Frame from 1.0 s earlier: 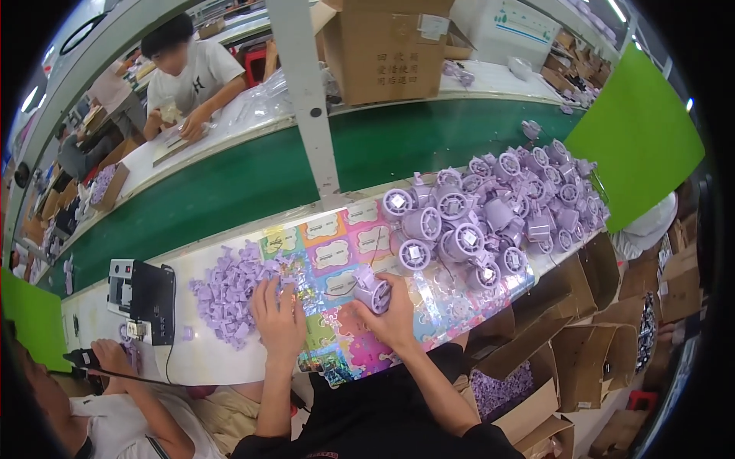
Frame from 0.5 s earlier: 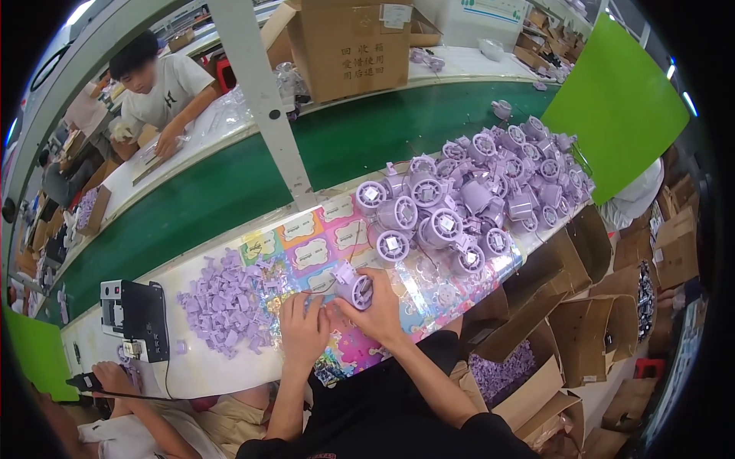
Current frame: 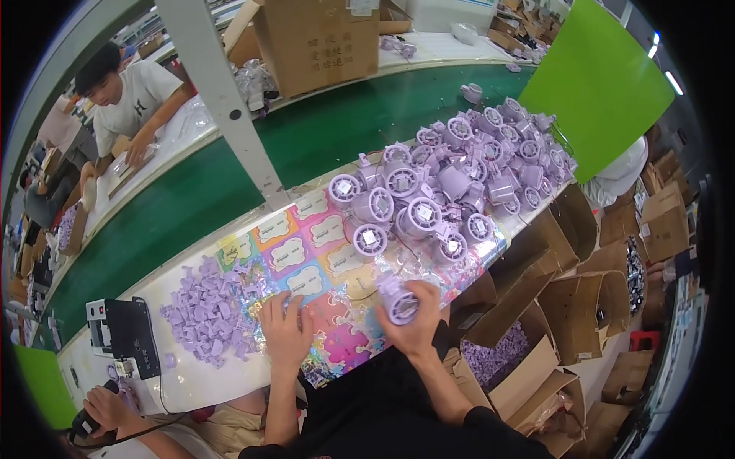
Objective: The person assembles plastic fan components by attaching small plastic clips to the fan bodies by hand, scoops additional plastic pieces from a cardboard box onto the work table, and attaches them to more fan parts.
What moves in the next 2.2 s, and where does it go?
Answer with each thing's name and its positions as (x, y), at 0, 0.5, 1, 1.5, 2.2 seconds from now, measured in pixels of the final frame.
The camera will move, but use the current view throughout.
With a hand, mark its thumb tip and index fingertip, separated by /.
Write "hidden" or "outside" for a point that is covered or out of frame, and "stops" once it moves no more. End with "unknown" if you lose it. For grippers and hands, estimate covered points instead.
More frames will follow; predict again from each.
purple plastic fan body: (397, 301) (402, 264) stops
left hand: (304, 311)/(299, 298) (298, 312)/(294, 298) (363, 321)/(366, 310) (420, 341)/(427, 334) (410, 372)/(416, 367)
right hand: (379, 305)/(406, 283) (406, 299)/(431, 272) (485, 350)/(495, 348) (443, 400)/(457, 396) (427, 429)/(435, 429)

